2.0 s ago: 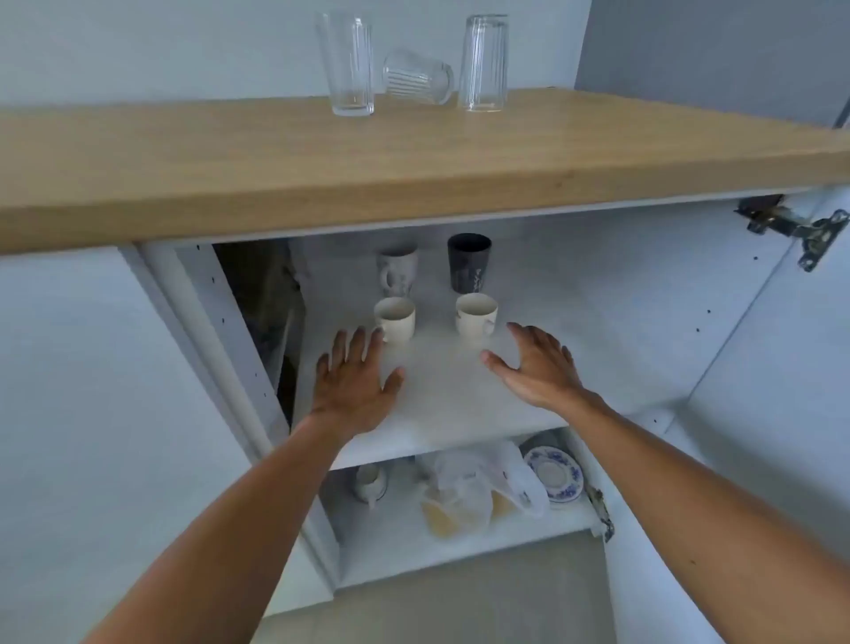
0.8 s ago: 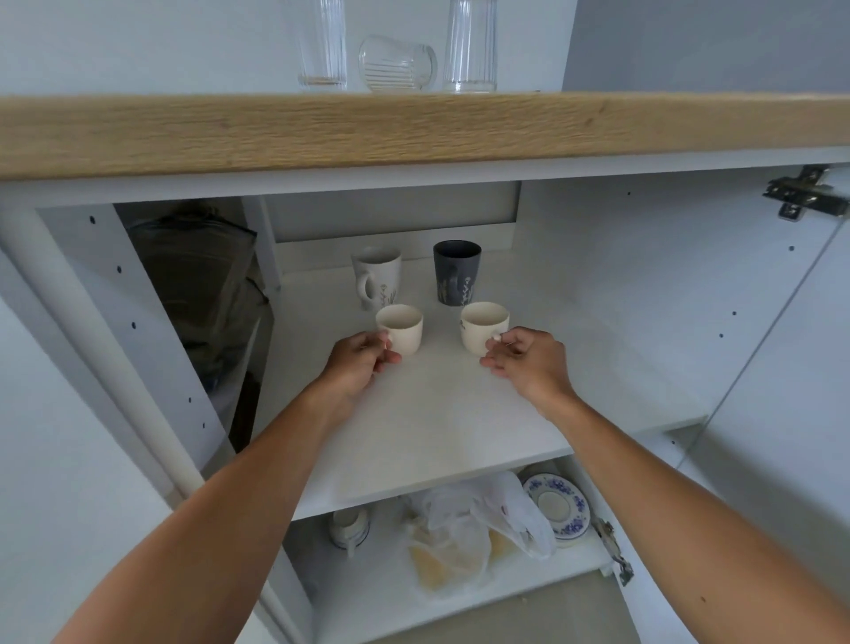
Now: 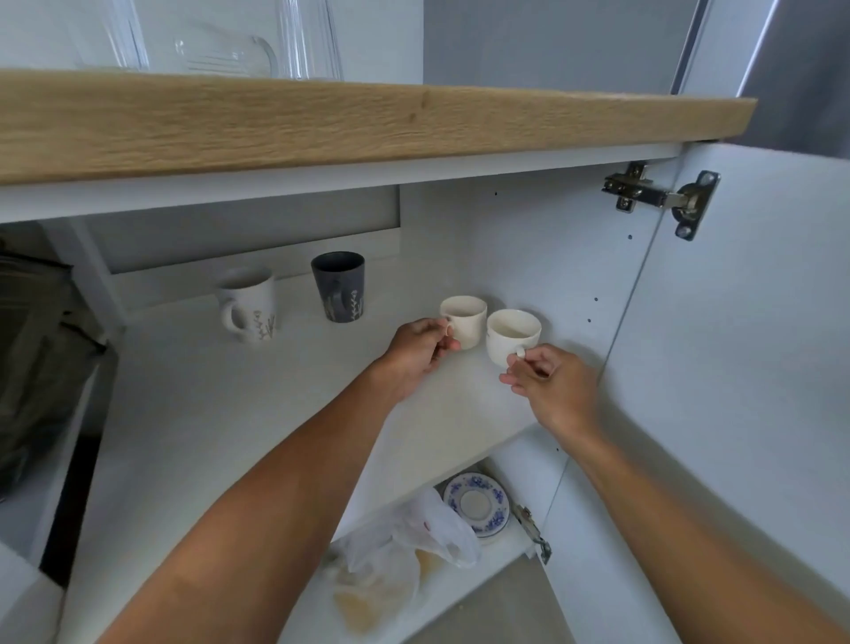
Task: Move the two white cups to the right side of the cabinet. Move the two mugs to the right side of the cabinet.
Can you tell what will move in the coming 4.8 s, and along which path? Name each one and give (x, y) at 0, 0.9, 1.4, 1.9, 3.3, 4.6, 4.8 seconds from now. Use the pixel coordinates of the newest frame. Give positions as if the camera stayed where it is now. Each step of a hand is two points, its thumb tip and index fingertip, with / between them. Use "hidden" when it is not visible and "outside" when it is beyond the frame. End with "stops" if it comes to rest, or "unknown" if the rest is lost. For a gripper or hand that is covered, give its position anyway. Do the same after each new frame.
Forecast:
small white cup: (464, 321) (490, 318) stops
white patterned mug: (248, 304) (248, 304) (248, 304) (248, 304) (253, 305) (363, 286) (385, 281)
dark grey mug: (340, 285) (340, 285) (340, 285) (340, 285) (343, 286) (441, 283) (453, 282)
left hand: (443, 324)/(453, 331) (471, 320)/(478, 330) (472, 314)/(468, 325) (410, 375)/(390, 338) (231, 304)/(229, 313) (339, 287)/(349, 301) (363, 283)/(371, 296)
right hand: (514, 359)/(516, 366) (524, 357)/(526, 356) (515, 366)/(528, 358) (493, 398)/(526, 352) (336, 310)/(344, 311) (441, 304)/(428, 306) (446, 311)/(436, 306)

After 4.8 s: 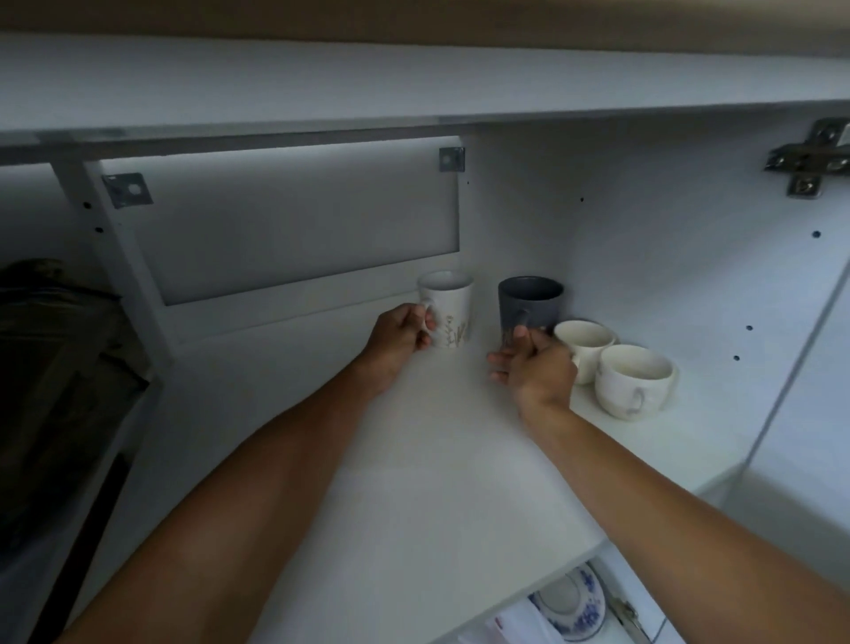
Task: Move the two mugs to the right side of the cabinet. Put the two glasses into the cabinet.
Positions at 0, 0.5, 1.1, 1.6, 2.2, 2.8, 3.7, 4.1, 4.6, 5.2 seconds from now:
white patterned mug: (446, 309) (485, 297) (491, 291) stops
dark grey mug: (530, 309) (538, 308) (538, 306) (538, 308) (555, 313) stops
left hand: (420, 312)/(429, 327) (456, 298)/(466, 313) (464, 289)/(476, 303) (439, 310)/(444, 311) (412, 371)/(390, 333) outside/(386, 489) unknown
right hand: (521, 345)/(509, 339) (536, 328)/(520, 338) (533, 336)/(517, 344) (523, 342)/(518, 345) (508, 413)/(532, 355) outside/(646, 453) unknown

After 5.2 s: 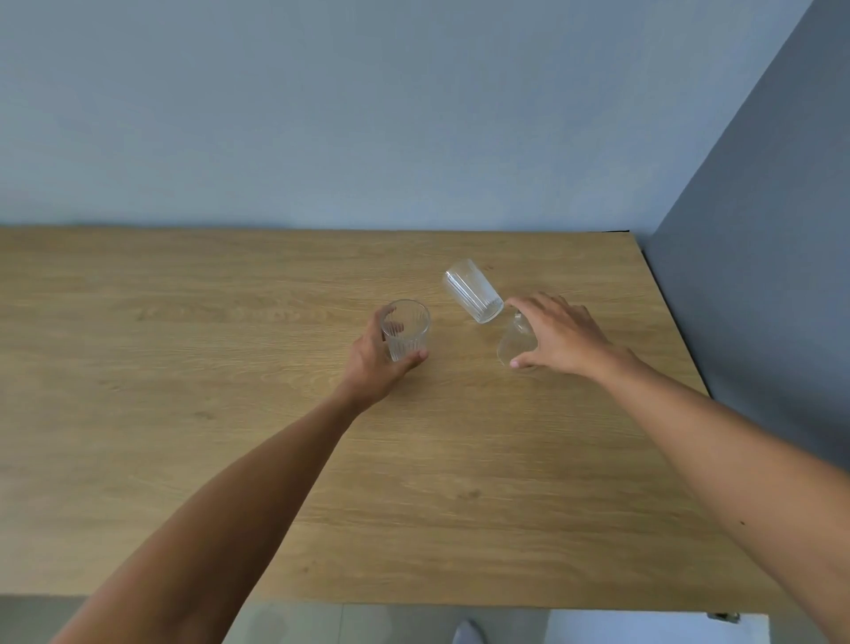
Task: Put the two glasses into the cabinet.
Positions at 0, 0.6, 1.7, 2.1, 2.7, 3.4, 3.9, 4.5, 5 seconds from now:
clear ribbed glass: (405, 331) (396, 329) (328, 437) outside outside (434, 558) (476, 493) (499, 464) (501, 457)
clear ribbed glass: (518, 340) (517, 326) (494, 451) outside outside (524, 573) (537, 508) (539, 478) (540, 468)
left hand: (430, 355)/(395, 309) (422, 349)/(389, 316) (360, 464)/(328, 402) outside/(347, 590) outside (451, 572)/(434, 534) (491, 507)/(473, 472) (512, 478)/(496, 446) (514, 470)/(498, 441)
right hand: (511, 369)/(508, 303) (512, 354)/(534, 308) (473, 481)/(491, 417) outside/(520, 552) outside (504, 575)/(527, 558) (517, 509)/(537, 496) (518, 480)/(539, 466) (521, 471)/(542, 455)

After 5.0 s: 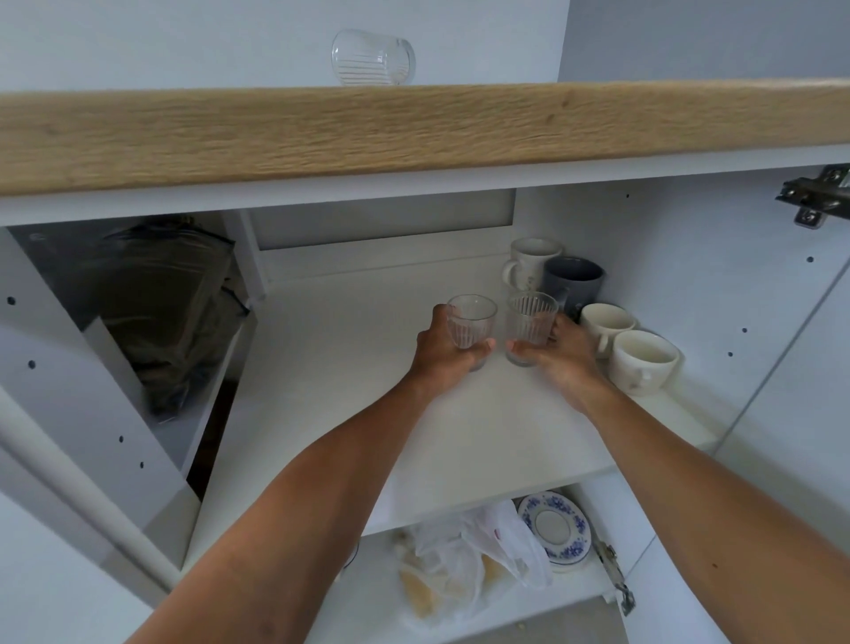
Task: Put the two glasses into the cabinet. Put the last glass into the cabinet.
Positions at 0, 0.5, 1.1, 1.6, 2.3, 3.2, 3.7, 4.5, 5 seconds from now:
clear ribbed glass: (373, 58) (373, 58) (373, 58) (373, 58) (373, 58) (373, 58) (363, 52) outside outside
left hand: (494, 344)/(460, 319) (492, 355)/(448, 317) (471, 440)/(419, 361) unknown
right hand: (505, 349)/(527, 318) (513, 356)/(534, 323) (524, 440)/(560, 357) outside/(805, 340) unknown

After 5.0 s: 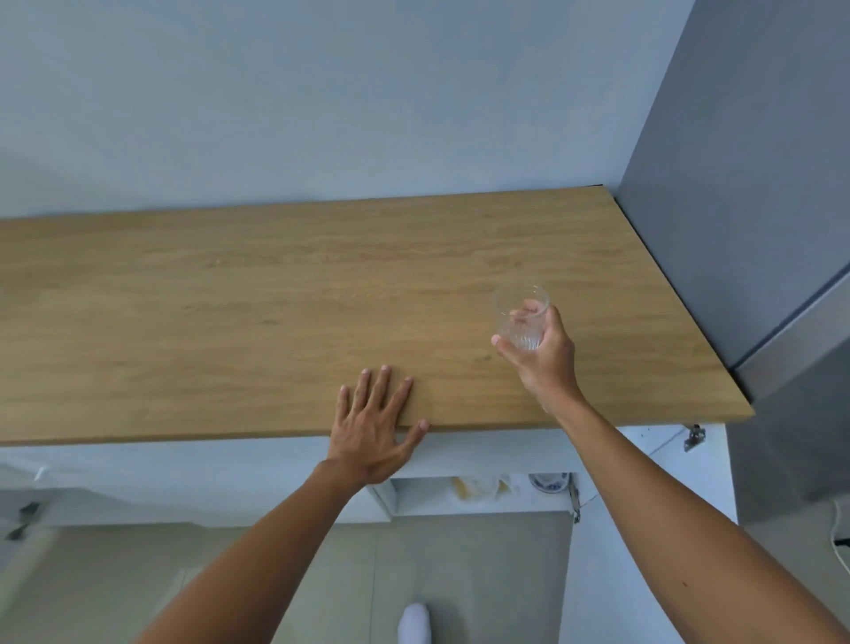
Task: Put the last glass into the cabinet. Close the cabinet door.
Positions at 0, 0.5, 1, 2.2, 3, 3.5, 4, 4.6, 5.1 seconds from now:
clear ribbed glass: (522, 319) (495, 435) (485, 490) (476, 404) (473, 388) stops
left hand: (425, 421)/(406, 373) (419, 513)/(407, 450) (428, 520)/(421, 471) (441, 466)/(434, 431) (442, 467)/(435, 431) (441, 467)/(435, 431) (440, 476)/(432, 439) (422, 560)/(417, 496) outside/(465, 636)
right hand: (494, 339)/(520, 313) (465, 451)/(496, 417) (462, 498)/(485, 478) (463, 406)/(479, 392) (458, 393)/(479, 377) (465, 418)/(491, 389) (484, 463)/(498, 433) (488, 555)/(513, 499) outside

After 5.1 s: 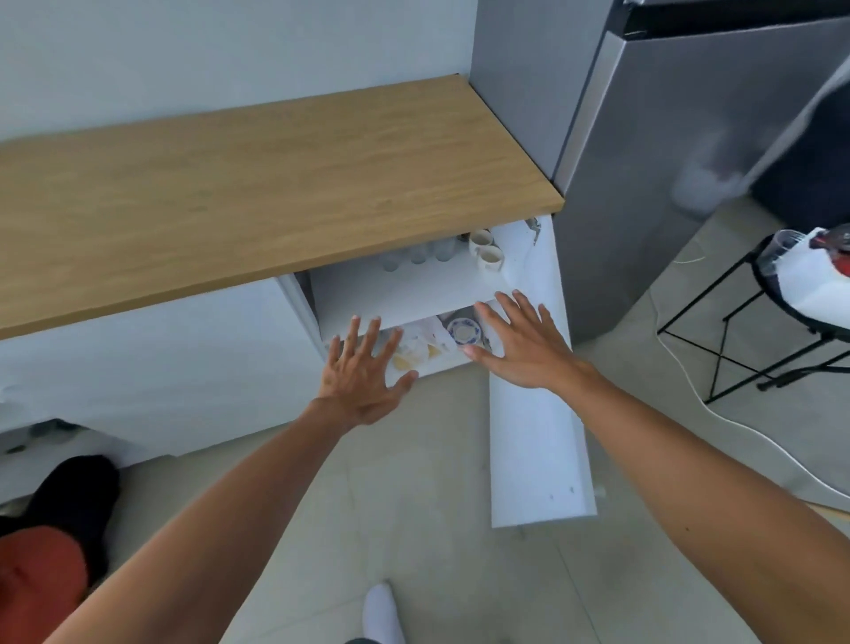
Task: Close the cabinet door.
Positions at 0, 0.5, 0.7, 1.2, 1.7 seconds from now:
white cabinet door: (535, 392) (535, 392) (535, 392) (527, 368) (474, 339)
left hand: (414, 371)/(399, 326) (576, 487)/(547, 434) (606, 514)/(581, 463) (555, 505)/(546, 458) (378, 433)/(372, 423)
right hand: (468, 345)/(480, 302) (616, 463)/(612, 417) (616, 507)/(603, 474) (568, 504)/(557, 486) (404, 442)/(413, 441)

